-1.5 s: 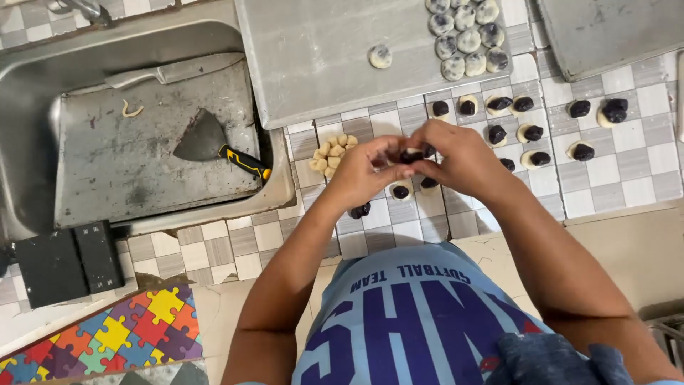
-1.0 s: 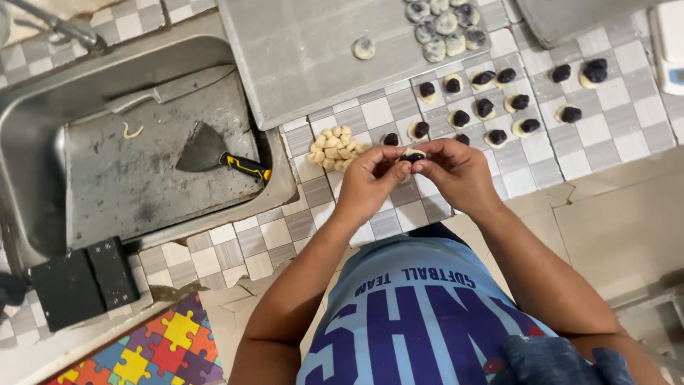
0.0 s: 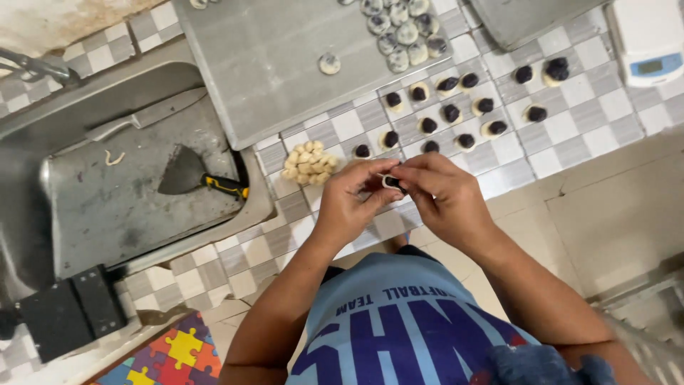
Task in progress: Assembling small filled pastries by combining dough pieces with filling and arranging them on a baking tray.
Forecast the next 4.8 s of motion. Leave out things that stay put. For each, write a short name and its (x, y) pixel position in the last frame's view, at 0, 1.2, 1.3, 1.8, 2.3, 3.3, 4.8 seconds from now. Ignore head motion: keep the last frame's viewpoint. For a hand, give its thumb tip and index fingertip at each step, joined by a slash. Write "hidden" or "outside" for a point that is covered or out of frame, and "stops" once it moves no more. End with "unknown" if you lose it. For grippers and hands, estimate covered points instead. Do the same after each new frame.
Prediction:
small dough pastry with dark filling: (392, 183) (310, 221) (318, 215) (289, 194) (278, 199) (270, 231) hidden
left hand: (402, 191)/(394, 161) (302, 226)/(306, 210) (305, 226)/(311, 206) (288, 208)/(287, 182) (282, 208)/(280, 184) (271, 216)/(286, 213) (249, 213)/(257, 198)
right hand: (398, 180)/(389, 172) (306, 226)/(311, 211) (314, 217)/(321, 205) (295, 201)/(299, 183) (270, 217)/(289, 179) (266, 250)/(248, 224) (305, 219)/(305, 213)

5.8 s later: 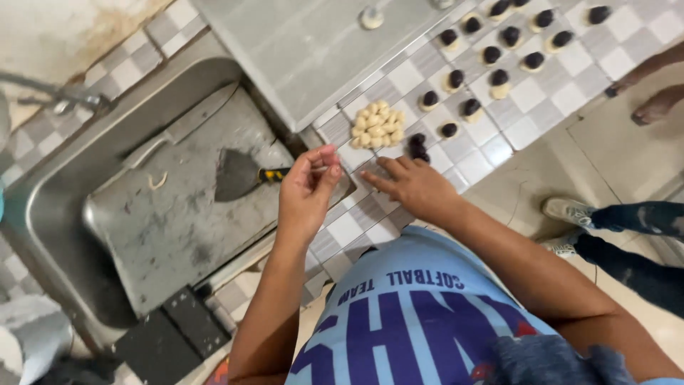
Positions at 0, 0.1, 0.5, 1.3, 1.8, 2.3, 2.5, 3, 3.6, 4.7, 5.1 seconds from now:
left hand: (339, 168)/(333, 148) (332, 168)/(324, 147) (339, 170)/(329, 149) (351, 185)/(339, 162) (378, 179)/(369, 152) (352, 179)/(339, 155) (340, 186)/(326, 164) (324, 183)/(308, 161) (305, 204)/(290, 183) (303, 195)/(289, 176) (326, 169)/(310, 159)
right hand: (392, 203)/(367, 176) (391, 199)/(377, 187) (386, 201)/(376, 187) (375, 196)/(380, 175) (388, 189)/(381, 186) (388, 197)/(378, 184) (383, 196)/(387, 187) (382, 179)/(372, 150) (343, 174)/(342, 128) (388, 195)/(382, 183) outside

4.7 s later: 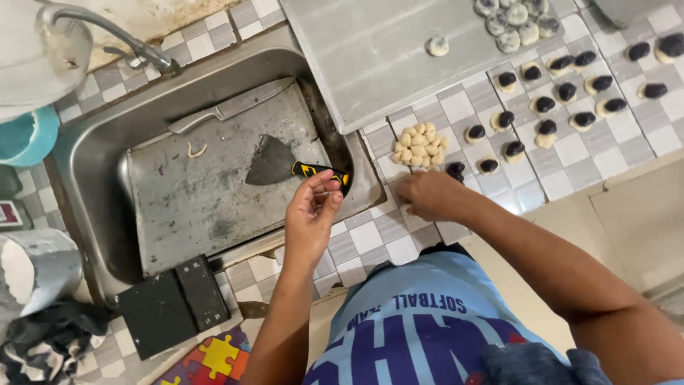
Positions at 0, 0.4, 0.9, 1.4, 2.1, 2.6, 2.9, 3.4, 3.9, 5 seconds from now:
small dough pastry with dark filling: hidden outside (466, 40) stops
small dough pastry with dark filling: (476, 133) (476, 133) (476, 133) (476, 133) (481, 148) (593, 143) (617, 132) (598, 130) (596, 149) (542, 215)
left hand: (340, 193)/(330, 172) (367, 174)/(353, 161) (397, 190)/(377, 178) (386, 199)/(366, 187) (481, 189)/(457, 178) (572, 142)/(555, 132) (571, 137)/(541, 131) (553, 142)/(538, 133) (551, 165)/(550, 149) (503, 204)/(483, 202)
right hand: (411, 215)/(408, 202) outside (468, 68)/(461, 24) (472, 71)/(467, 31) (484, 152)/(473, 141) (561, 152)/(545, 122) (583, 142)/(556, 125) (555, 138)/(542, 118) (546, 149)/(542, 129) (516, 209)/(495, 193)

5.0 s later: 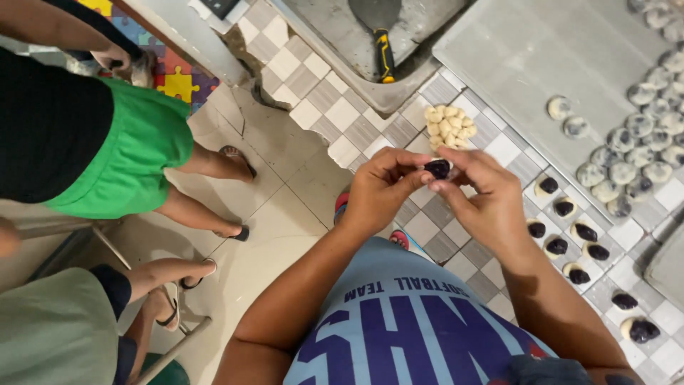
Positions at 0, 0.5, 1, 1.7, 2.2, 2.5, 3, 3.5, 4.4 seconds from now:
small dough pastry with dark filling: (437, 168) (395, 156) (407, 169) (443, 165) (487, 164) (508, 164) (509, 159) (505, 162) hidden
left hand: (429, 176)/(423, 158) (383, 173)/(371, 140) (409, 171)/(415, 158) (440, 170)/(448, 169) (461, 153)/(461, 149) (447, 135)/(446, 133) (447, 125)/(445, 121) (507, 145)/(510, 135) (545, 134)/(561, 115)
right hand: (430, 181)/(438, 147) (403, 159)/(400, 145) (402, 181)/(405, 157) (446, 170)/(451, 159) (505, 164)/(518, 161) (494, 179)/(513, 151) (504, 176)/(517, 146) (511, 171)/(508, 166) (500, 174)/(513, 163)

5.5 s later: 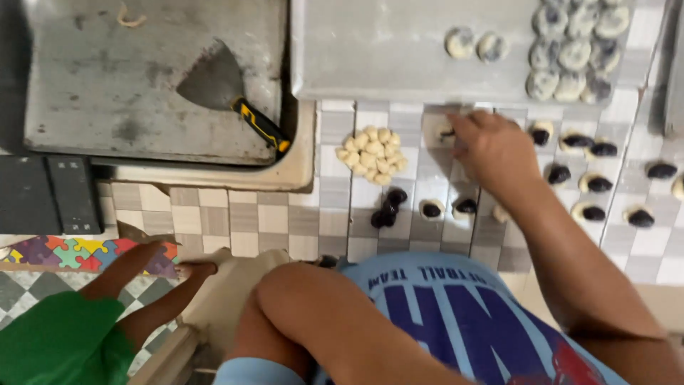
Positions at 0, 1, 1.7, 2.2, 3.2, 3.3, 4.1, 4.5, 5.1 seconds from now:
small dough pastry with dark filling: (446, 134) (440, 133) (435, 133) (431, 132) (431, 132) (427, 134) (429, 139) hidden hidden
right hand: (458, 154)/(451, 119) (444, 142)/(449, 106) (403, 90)/(425, 42) (439, 150)/(420, 125) (426, 119)/(433, 113) (431, 130)/(441, 114) (430, 155)/(425, 139) outside (398, 82)/(403, 18)

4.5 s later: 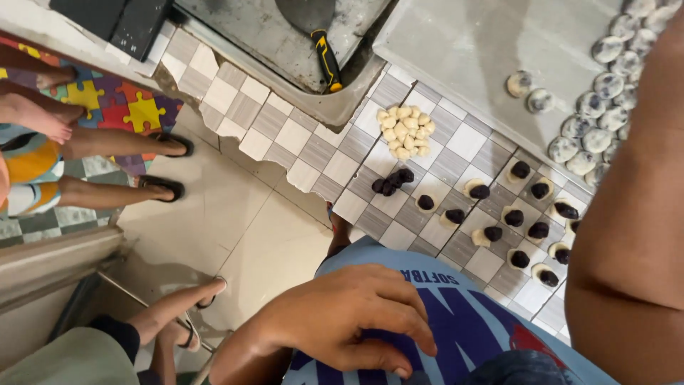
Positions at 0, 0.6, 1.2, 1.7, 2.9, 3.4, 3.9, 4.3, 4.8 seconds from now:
small dough pastry with dark filling: hidden hidden (498, 55) (495, 71) (463, 139) (463, 140) (515, 120) (591, 76) (585, 72)
left hand: (410, 373)/(432, 352) (407, 376)/(425, 359) (407, 367)/(425, 347) (407, 366)/(427, 348) (415, 365)/(433, 351) (423, 360)/(441, 351) (447, 264)/(460, 253) (517, 92)/(524, 71) (507, 87)/(519, 85)
right hand: (631, 44)/(632, 41) (471, 82)/(499, 42) (505, 57)/(507, 38) (500, 72)/(499, 62) (452, 174)/(458, 135) (464, 145)/(471, 137) (524, 125)/(513, 113) (604, 73)/(606, 57) (579, 87)/(601, 69)

